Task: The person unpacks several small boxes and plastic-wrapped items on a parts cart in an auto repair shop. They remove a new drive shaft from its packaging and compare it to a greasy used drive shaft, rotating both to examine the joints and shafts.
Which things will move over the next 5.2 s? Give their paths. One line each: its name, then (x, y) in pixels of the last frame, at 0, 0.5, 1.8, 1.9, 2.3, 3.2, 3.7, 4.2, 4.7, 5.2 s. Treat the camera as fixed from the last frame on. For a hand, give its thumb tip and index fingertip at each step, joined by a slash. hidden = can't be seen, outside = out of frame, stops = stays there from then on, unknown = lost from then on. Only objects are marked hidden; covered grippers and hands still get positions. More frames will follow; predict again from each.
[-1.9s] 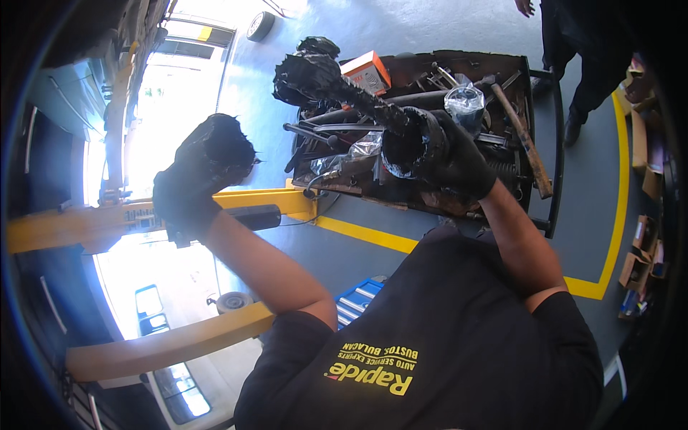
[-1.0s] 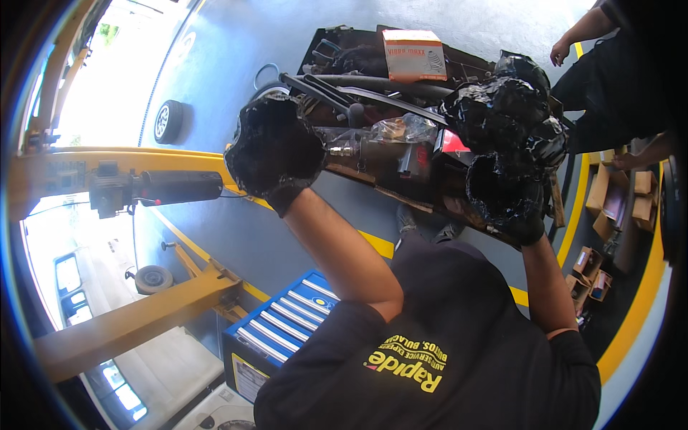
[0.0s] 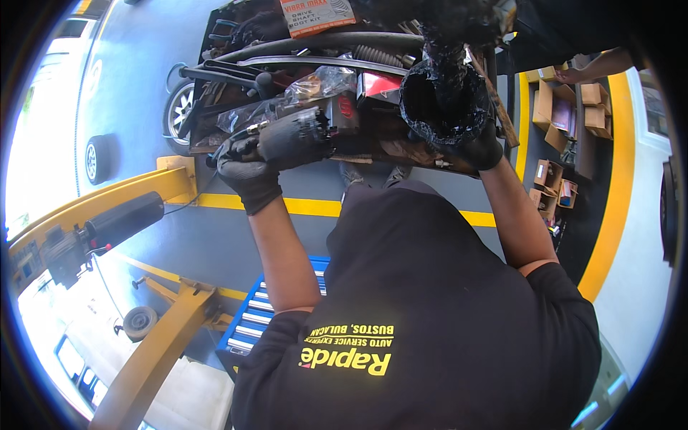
greasy drive shaft with rubber boots: (447, 95) (473, 80) (470, 66) (468, 67) (465, 66) (495, 84) (465, 69) (460, 79) (461, 84) (487, 106)
black cylindrical CV joint housing: (290, 140) (358, 140) (466, 162) stops
left hand: (266, 136)/(254, 129) (292, 122)/(303, 123) (435, 144)/(440, 134) (442, 147)/(441, 135) (429, 166)/(432, 151) (447, 144)/(427, 89) (476, 108)/(478, 76) (469, 119)/(489, 98) (480, 133)/(490, 104) (499, 156)/(510, 105)
right hand: (428, 131)/(444, 72) (463, 107)/(467, 60) (462, 88)/(469, 43) (461, 88)/(467, 45) (461, 88)/(463, 47) (499, 114)/(489, 54) (471, 117)/(457, 65) (520, 130)/(532, 88) (452, 138)/(469, 106) (455, 136)/(462, 108)

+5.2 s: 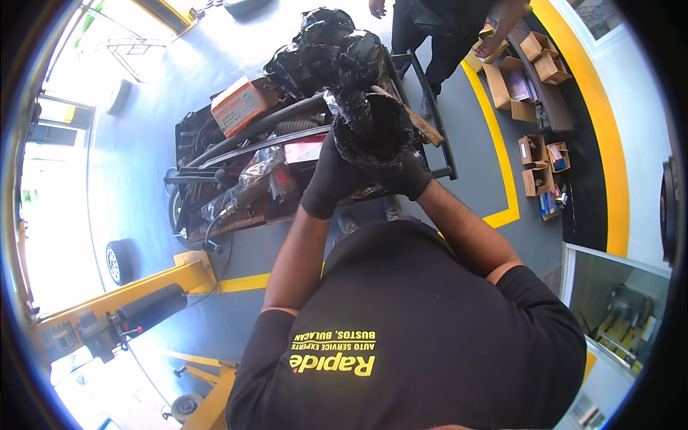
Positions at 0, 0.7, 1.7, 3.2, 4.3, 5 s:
greasy drive shaft with rubber boots: (365, 127) (356, 124) (375, 117) (319, 133) (379, 126) (161, 255)
left hand: (390, 162)/(376, 115) (386, 144)/(374, 112) (403, 143)/(378, 103) (358, 160)/(360, 143) (407, 146)/(387, 105) (202, 203)/(229, 225)
right hand: (358, 164)/(351, 139) (351, 152)/(352, 127) (353, 144)/(352, 107) (458, 158)/(458, 141) (444, 149)/(440, 132) (443, 115)/(436, 99)

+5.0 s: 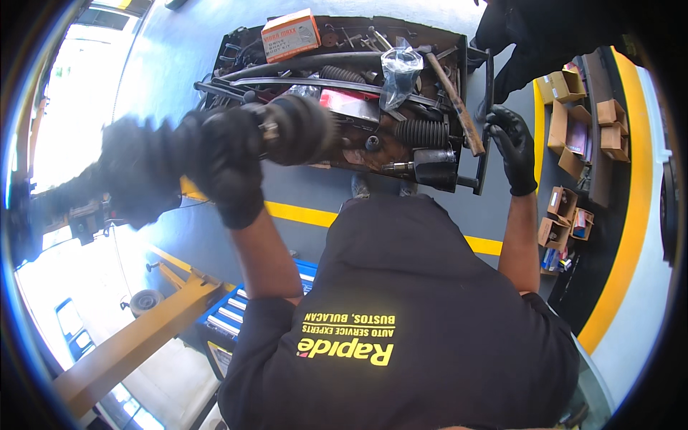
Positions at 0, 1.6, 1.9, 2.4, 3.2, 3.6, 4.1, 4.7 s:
greasy drive shaft with rubber boots: (151, 167) (161, 194) (166, 139) (254, 91) (342, 96) (334, 91) (343, 101) (347, 114)
dark dirty rag: hidden (393, 75) (478, 208) (488, 230) (224, 60) (234, 28) (352, 51) (161, 95)
left hand: (206, 125)/(228, 154) (197, 186)/(194, 184) (224, 134)/(221, 132) (313, 117)/(316, 107) (359, 127)/(361, 99) (357, 117)/(349, 74) (367, 120)/(356, 79) (359, 145)/(376, 118)
right hand: (495, 128)/(495, 110) (399, 73)/(406, 48) (483, 238)/(500, 213) (518, 269)/(517, 235) (238, 128)/(224, 13) (238, 66)/(239, 21) (382, 29)/outside (174, 125)/(159, 84)

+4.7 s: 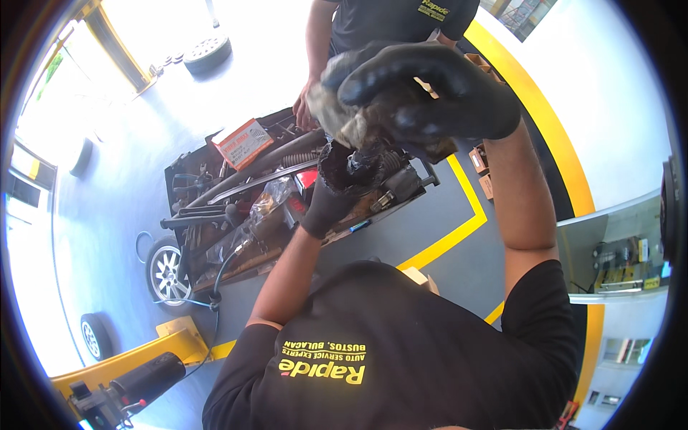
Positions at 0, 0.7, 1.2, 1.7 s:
greasy drive shaft with rubber boots: (353, 164) (358, 155) (351, 154) (354, 150)
dark dirty rag: (353, 105) (400, 94) (323, 116) (345, 90)
left hand: (373, 181)/(376, 155) (381, 173)/(369, 139) (371, 171)/(365, 143) (373, 167)/(367, 133)
right hand: (386, 117)/(350, 98) (407, 83)/(411, 69) (366, 115)/(317, 65) (361, 94)/(325, 51)

